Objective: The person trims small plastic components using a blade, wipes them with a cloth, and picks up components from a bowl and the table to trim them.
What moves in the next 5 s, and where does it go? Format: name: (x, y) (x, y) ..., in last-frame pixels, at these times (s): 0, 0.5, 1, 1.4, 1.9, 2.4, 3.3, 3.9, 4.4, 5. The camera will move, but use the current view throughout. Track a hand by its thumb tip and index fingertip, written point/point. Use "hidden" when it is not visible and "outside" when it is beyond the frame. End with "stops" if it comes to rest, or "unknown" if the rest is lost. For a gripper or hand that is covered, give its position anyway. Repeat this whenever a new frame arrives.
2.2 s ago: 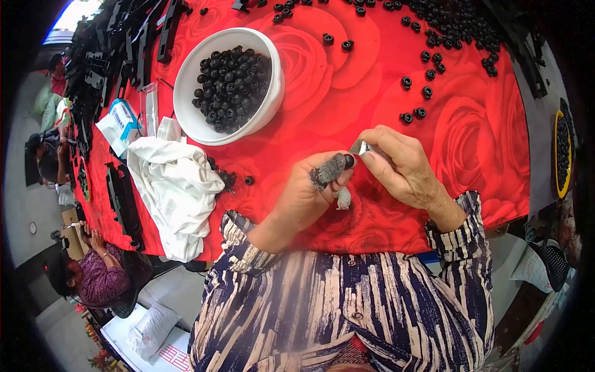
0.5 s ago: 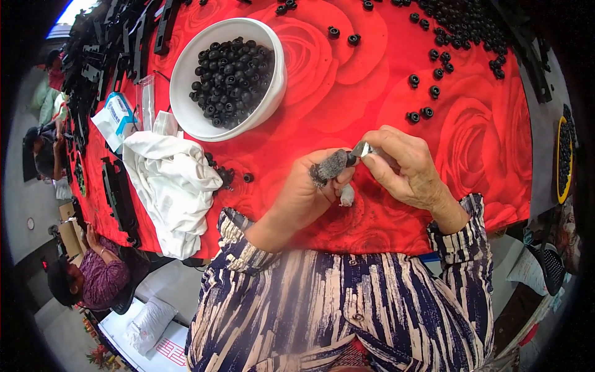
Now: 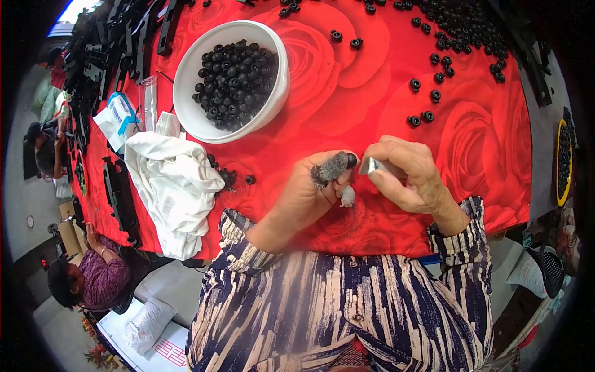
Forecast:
small metal trimming blade: (369, 166) (393, 164) (359, 133) (447, 85) (445, 81) (390, 111) (372, 179) (388, 202) (385, 205) (388, 208)
black plastic bead: (414, 121) (414, 121) (414, 121) (414, 121) (384, 133) (354, 145) (357, 179) (362, 188) (361, 190) (361, 180)
left hand: (336, 158)/(354, 158) (340, 171)/(350, 161) (222, 92)/(194, 69) (356, 130)/(361, 109) (393, 126)/(408, 113) (341, 150)/(350, 135) (339, 158)/(352, 158) (350, 188)/(363, 174) (349, 188)/(367, 181) (351, 182)/(364, 174)
right hand: (371, 178)/(368, 160) (371, 175)/(370, 158) (368, 147)/(367, 123) (437, 97)/(434, 79) (438, 91)/(445, 74) (393, 123)/(399, 103) (359, 186)/(354, 165) (369, 190)/(362, 175) (369, 202)/(358, 175) (360, 195)/(368, 177)

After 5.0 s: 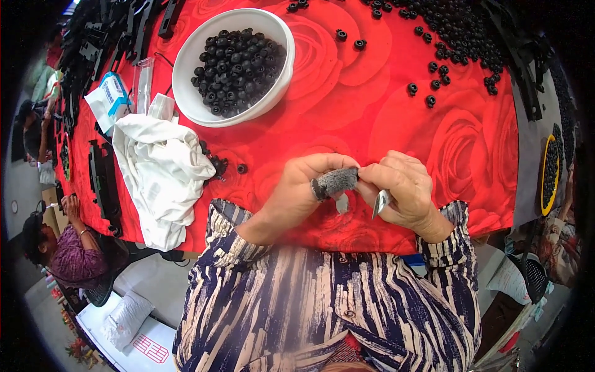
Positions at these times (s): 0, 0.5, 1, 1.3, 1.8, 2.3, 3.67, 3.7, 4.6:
small metal trimming blade: (380, 203) (379, 188) (364, 155) (362, 159) (362, 161) (357, 184) (386, 184) (388, 172) (363, 156)
black plastic bead: (357, 173) (353, 168) (351, 167) (353, 168) (354, 171) (345, 168) (354, 169) stops
left hand: (345, 176)/(357, 169) (339, 170)/(353, 162) (337, 169)/(351, 161) (339, 170)/(353, 162) (339, 170)/(353, 162) (331, 162)/(351, 162) (343, 173)/(354, 163) stops
right hand: (353, 189)/(363, 171) (359, 187)/(362, 169) (369, 164)/(365, 146) (368, 169)/(364, 151) (368, 171)/(363, 156) (362, 192)/(361, 182) (363, 182)/(364, 160) (366, 180)/(366, 158) (365, 169)/(364, 147)

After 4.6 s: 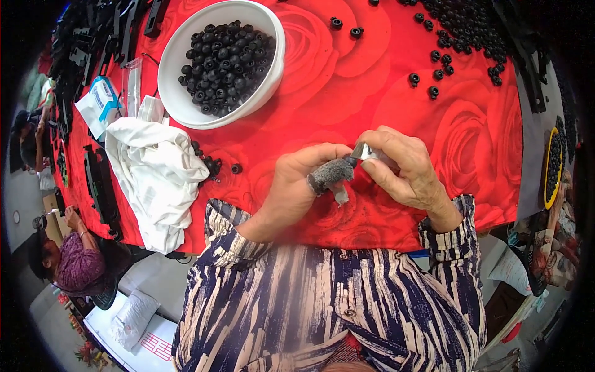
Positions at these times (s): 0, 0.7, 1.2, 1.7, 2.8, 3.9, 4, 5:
small metal trimming blade: (363, 152) (363, 160) (375, 161) (375, 194) (379, 197) (363, 164) (359, 176) (389, 187)
black plastic bead: (351, 162) (351, 166) (354, 163) (356, 188) (351, 162) (354, 176) (348, 164) (346, 158)
left hand: (341, 168)/(352, 155) (340, 168)/(352, 157) (346, 179)/(349, 155) (340, 181)/(353, 184) (338, 167)/(351, 157) (335, 174)/(355, 165) (334, 168)/(355, 165) (325, 158)/(338, 148)
right hand: (365, 164)/(363, 142) (366, 174)/(362, 155) (360, 175)/(361, 157) (366, 195)/(356, 176) (362, 177)/(366, 160) (370, 172)/(362, 160) (370, 181)/(363, 169) (362, 163)/(374, 163)

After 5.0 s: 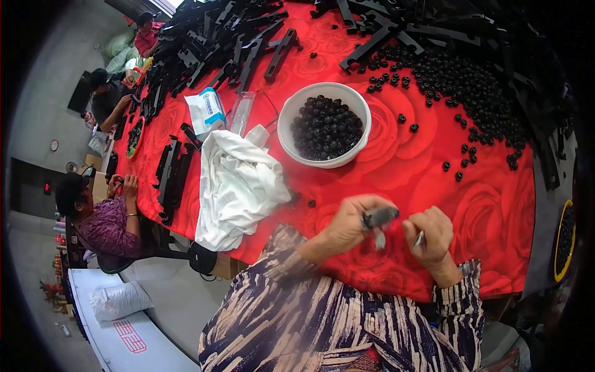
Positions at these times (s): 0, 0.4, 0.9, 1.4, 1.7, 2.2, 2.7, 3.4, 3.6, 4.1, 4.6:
small metal trimming blade: (419, 239) (417, 219) (408, 222) (406, 228) (405, 230) (406, 249) (413, 223) (400, 218) (400, 220) (400, 221) (403, 226)
black plastic bead: (388, 209) (388, 209) (386, 213) (399, 219) (395, 221) (397, 227) (394, 222) (394, 223) (395, 224) (395, 224) (386, 203)
left hand: (381, 210)/(390, 206) (308, 115)/(305, 101) (378, 218)/(388, 205) (383, 208)/(394, 214) (384, 211)/(393, 215) (384, 224)/(396, 222) (385, 225)/(395, 223) (383, 225)/(395, 220) (383, 225)/(394, 221) (384, 226)/(395, 223) (374, 205)/(386, 202)
right hand: (404, 219)/(412, 219) (407, 207)/(417, 207) (404, 212)/(413, 210) (396, 226)/(401, 208) (396, 235)/(399, 214) (396, 240)/(401, 218) (400, 231)/(404, 216) (404, 225)/(401, 214) (404, 226)/(401, 216) (403, 229)/(401, 218) (402, 235)/(400, 223)

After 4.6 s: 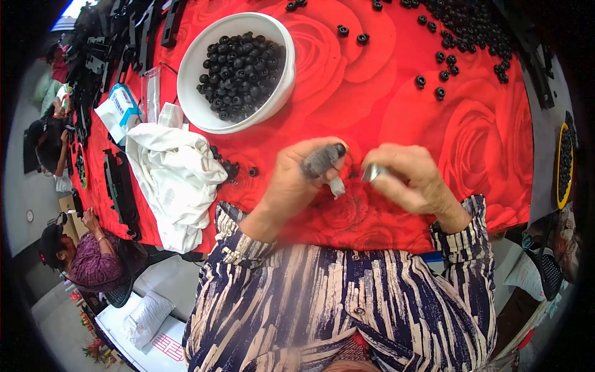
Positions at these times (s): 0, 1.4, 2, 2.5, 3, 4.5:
small metal trimming blade: (373, 172) (369, 158) (376, 190) (388, 189) (379, 171) (400, 129)
black plastic bead: (339, 150) (357, 167) (364, 179) (376, 176) (244, 97) hidden
left hand: (326, 154)/(342, 144) (341, 172)/(357, 159) (352, 179)/(365, 177) (359, 172)/(372, 170) (240, 115)/(240, 98) (389, 3)/outside
right hand: (375, 185)/(367, 170) (373, 168)/(367, 152) (366, 190)/(364, 167) (366, 188)/(369, 169) (367, 163)/(374, 158) (388, 128)/(392, 120)

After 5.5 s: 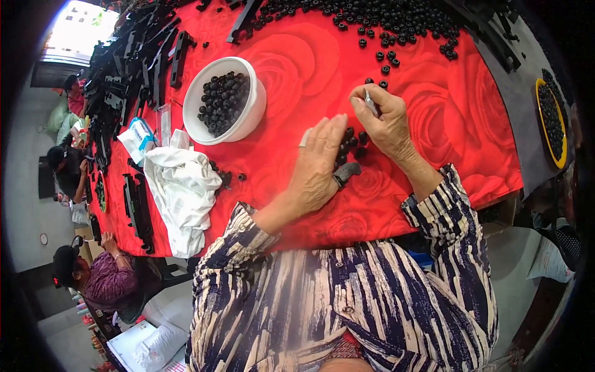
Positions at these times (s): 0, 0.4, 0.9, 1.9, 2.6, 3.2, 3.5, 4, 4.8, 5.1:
small metal trimming blade: (370, 101) (369, 103) (366, 112) (346, 177) (341, 188) (343, 161) (328, 152) (324, 158) stops
left hand: (350, 164)/(344, 123) (294, 172)/(291, 159) (328, 173)/(316, 162) (315, 169)/(330, 170) (309, 169)/(325, 167) (310, 175)/(320, 161) stops
right hand: (355, 100)/(355, 99) (353, 102)/(354, 100) (352, 114)/(351, 108) (337, 183)/(316, 165) (333, 184)/(317, 161) (331, 172)/(325, 149) (334, 161)/(327, 144) (331, 165)/(326, 150) stops

